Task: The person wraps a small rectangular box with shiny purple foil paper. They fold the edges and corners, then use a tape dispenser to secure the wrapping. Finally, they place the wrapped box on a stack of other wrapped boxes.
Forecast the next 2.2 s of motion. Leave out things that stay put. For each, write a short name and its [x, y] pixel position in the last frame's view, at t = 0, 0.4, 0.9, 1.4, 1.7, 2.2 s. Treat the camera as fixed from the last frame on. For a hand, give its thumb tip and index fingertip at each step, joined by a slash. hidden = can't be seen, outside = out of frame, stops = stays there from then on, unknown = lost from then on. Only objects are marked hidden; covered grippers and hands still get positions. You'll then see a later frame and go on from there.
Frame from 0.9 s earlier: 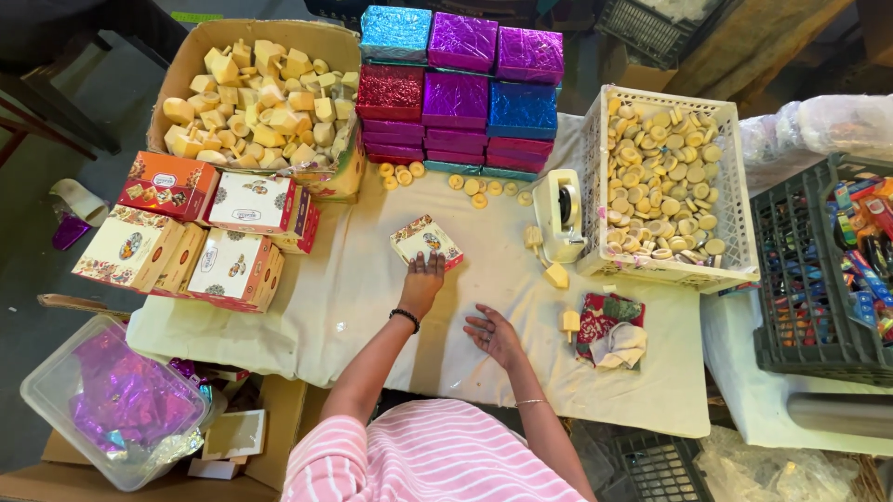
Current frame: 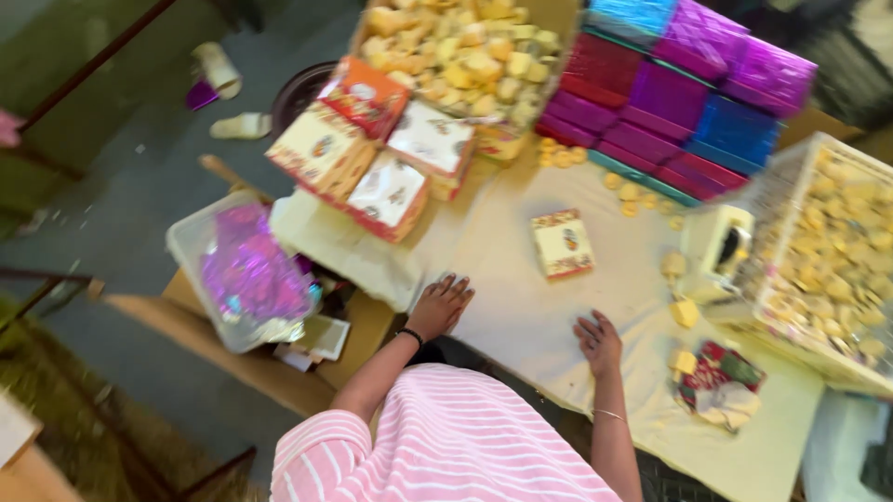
clear plastic container lid: [237, 268] [237, 268] [244, 278] [227, 263] [200, 261] [197, 258]
shiny purple foil sheet: [251, 268] [251, 268] [251, 268] [251, 268] [251, 268] [272, 233]
left hand: [460, 310]/[472, 290] [390, 332]/[399, 311] [333, 292]/[330, 281] [297, 287]/[281, 267] [259, 307]/[240, 295] [257, 304]/[239, 298]
right hand: [603, 319]/[594, 311] [606, 311]/[598, 304] [605, 322]/[610, 308] [484, 288]/[475, 278] [335, 283]/[336, 288] [297, 260]/[299, 262]

